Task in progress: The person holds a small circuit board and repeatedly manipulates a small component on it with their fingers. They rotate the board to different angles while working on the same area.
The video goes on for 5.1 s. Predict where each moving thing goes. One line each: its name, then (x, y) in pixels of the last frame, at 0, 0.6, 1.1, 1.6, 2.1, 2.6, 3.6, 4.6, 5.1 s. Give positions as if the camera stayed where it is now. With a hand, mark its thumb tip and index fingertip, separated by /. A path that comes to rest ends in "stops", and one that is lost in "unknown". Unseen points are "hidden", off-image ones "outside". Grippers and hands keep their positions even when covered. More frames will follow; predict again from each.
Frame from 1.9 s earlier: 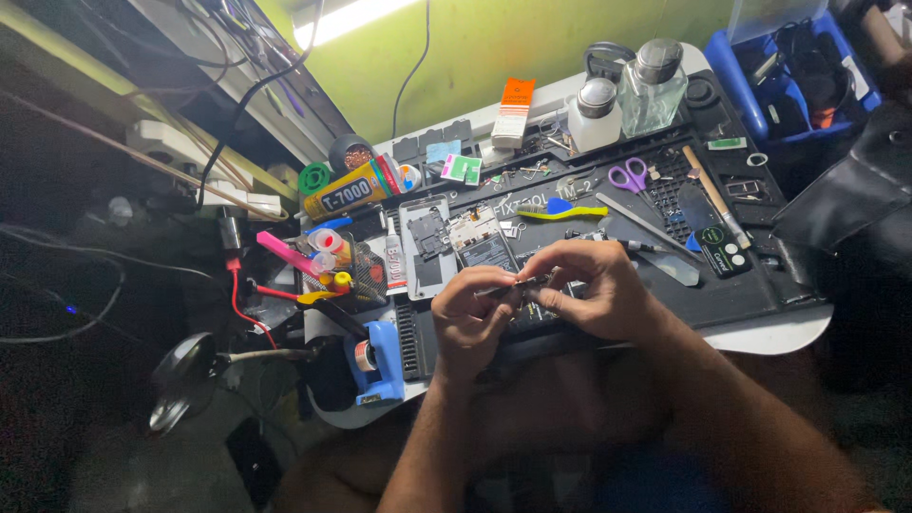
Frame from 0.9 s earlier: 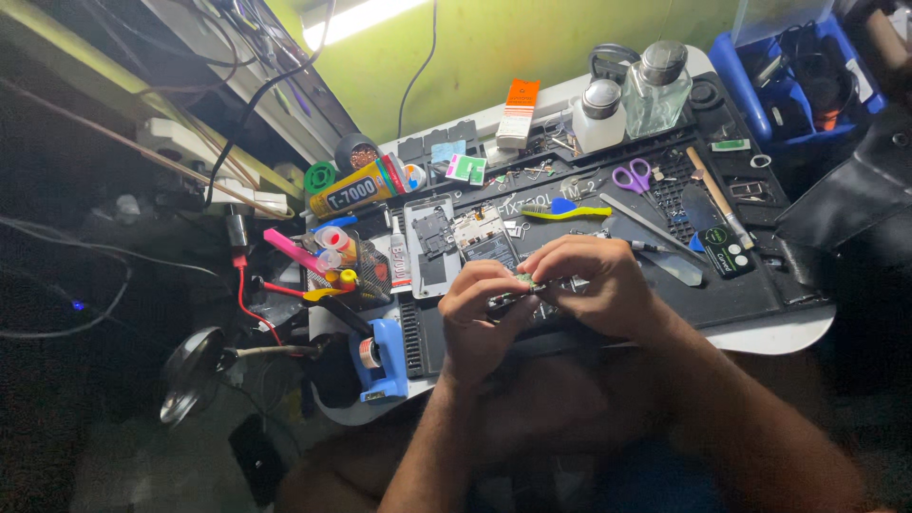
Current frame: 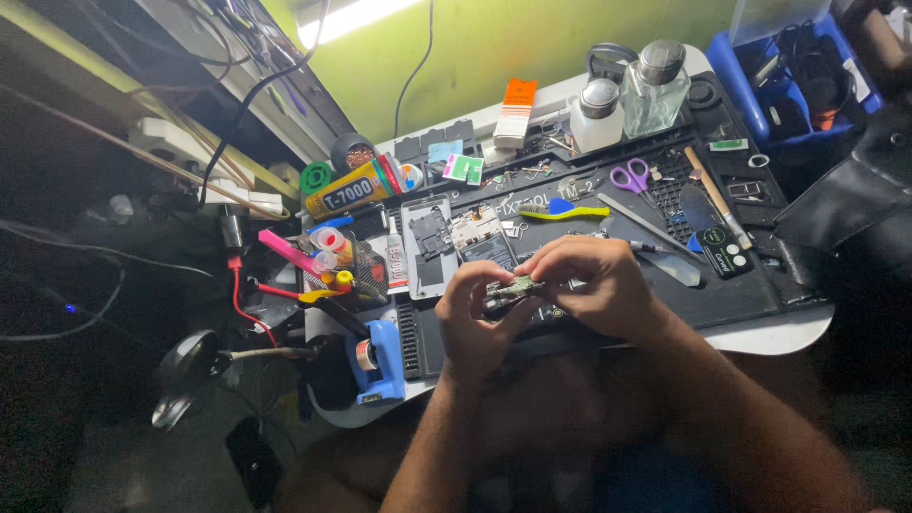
small green circuit board: (519, 286) (518, 276) (516, 277) (523, 270) (523, 270) (524, 270) (531, 275) stops
left hand: (540, 297)/(506, 277) (518, 296)/(487, 266) (509, 297)/(488, 272) (506, 285)/(494, 270) (536, 296)/(500, 247) (533, 297)/(497, 251) (541, 303)/(506, 263) (539, 306)/(511, 258) (542, 306)/(511, 257)
right hand: (533, 288)/(533, 281) (536, 282)/(539, 273) (533, 289)/(536, 281) (536, 280)/(536, 257) (544, 273)/(538, 239) (551, 288)/(534, 236) (541, 282)/(534, 244) (550, 266)/(537, 233) (553, 258)/(540, 233)

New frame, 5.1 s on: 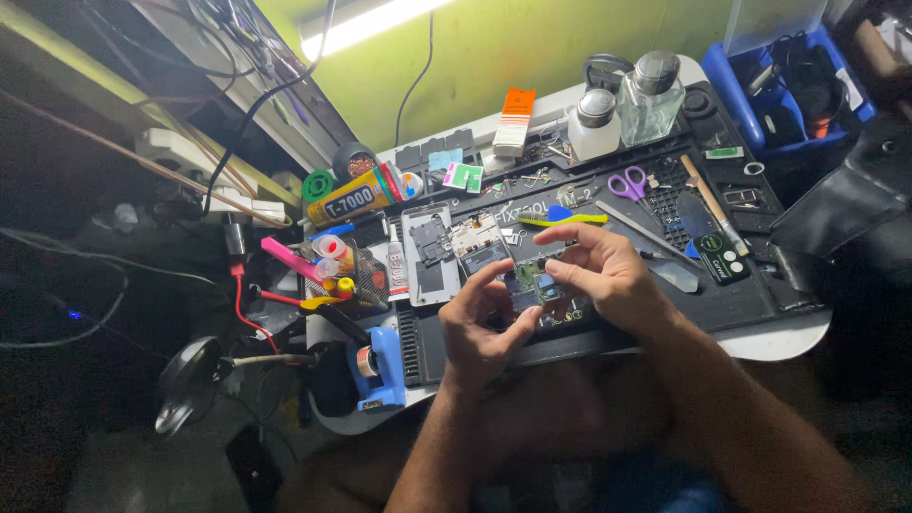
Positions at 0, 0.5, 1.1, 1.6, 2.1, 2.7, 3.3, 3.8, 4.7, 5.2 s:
left hand: (540, 311)/(510, 263) (544, 306)/(507, 263) (541, 305)/(513, 260) (519, 299)/(507, 260) (525, 300)/(520, 270) (517, 291)/(518, 279) (531, 293)/(520, 279) (536, 298)/(528, 292) (517, 299)/(506, 276) (512, 291)/(504, 271)
right hand: (551, 264)/(538, 239) (541, 310)/(532, 271) (527, 302)/(524, 271) (528, 293)/(531, 244) (531, 287)/(533, 271) (530, 288)/(534, 284) (530, 287)/(530, 288) (533, 295)/(529, 291) (541, 290)/(537, 284) (538, 285)/(534, 273)

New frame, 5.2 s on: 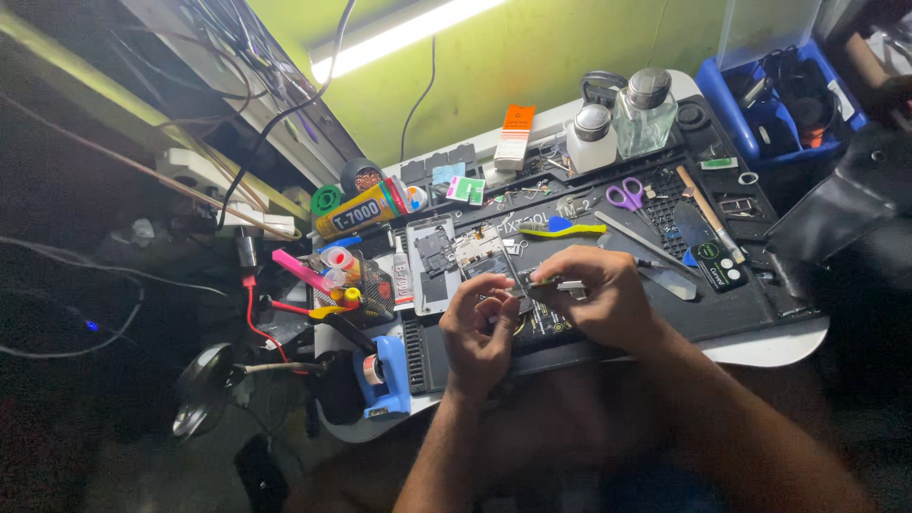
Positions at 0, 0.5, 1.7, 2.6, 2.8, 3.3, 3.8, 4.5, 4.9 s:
left hand: (512, 298)/(505, 278) (532, 307)/(497, 261) (531, 314)/(501, 266) (534, 317)/(507, 267) (532, 316)/(506, 266) (544, 318)/(517, 267) (525, 307)/(514, 271) (526, 303)/(516, 271) (536, 313)/(517, 271)
right hand: (538, 292)/(533, 280) (537, 300)/(535, 251) (530, 315)/(532, 261) (527, 323)/(520, 266) (524, 321)/(519, 266) (530, 292)/(521, 267) stops

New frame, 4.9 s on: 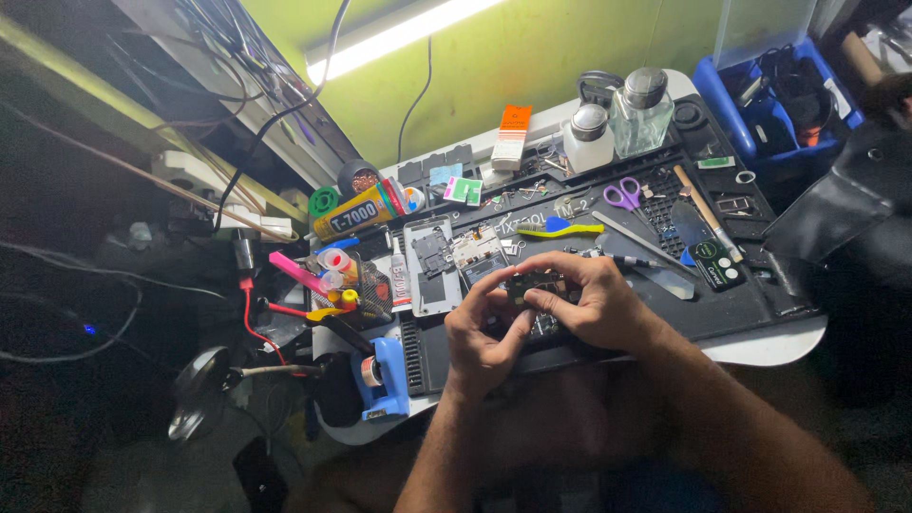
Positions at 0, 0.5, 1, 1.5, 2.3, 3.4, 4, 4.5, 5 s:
right hand: (530, 289)/(515, 272) (528, 291)/(517, 269) (525, 290)/(514, 269) (528, 290)/(517, 268) (525, 296)/(515, 271) (524, 297)/(516, 269) (524, 302)/(519, 265) (522, 318)/(527, 253) (549, 304)/(551, 272)

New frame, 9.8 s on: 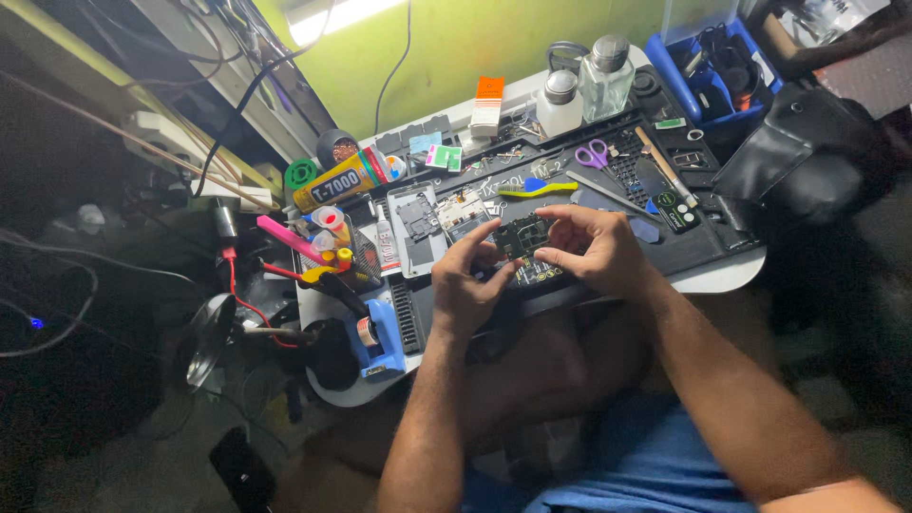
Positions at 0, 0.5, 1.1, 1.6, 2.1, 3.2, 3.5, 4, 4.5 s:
small green circuit board: (522, 237) (522, 236) (518, 237) (476, 217) (480, 219) (503, 228) stops
black precision screwdriver: hidden hidden hidden (580, 210) hidden (609, 198) (609, 191) (613, 195) (592, 199)
left hand: (521, 264)/(499, 221) (521, 263)/(498, 221) (523, 263)/(496, 224) (485, 242)/(448, 212) (492, 246)/(454, 214) (512, 255)/(482, 218) stops
right hand: (538, 255)/(537, 218) (539, 253)/(536, 217) (539, 258)/(535, 217) (551, 233)/(548, 217) (571, 218)/(576, 215) (608, 200)/(613, 193) (607, 202)/(620, 188) (609, 211)/(616, 198) (587, 217)/(586, 198)

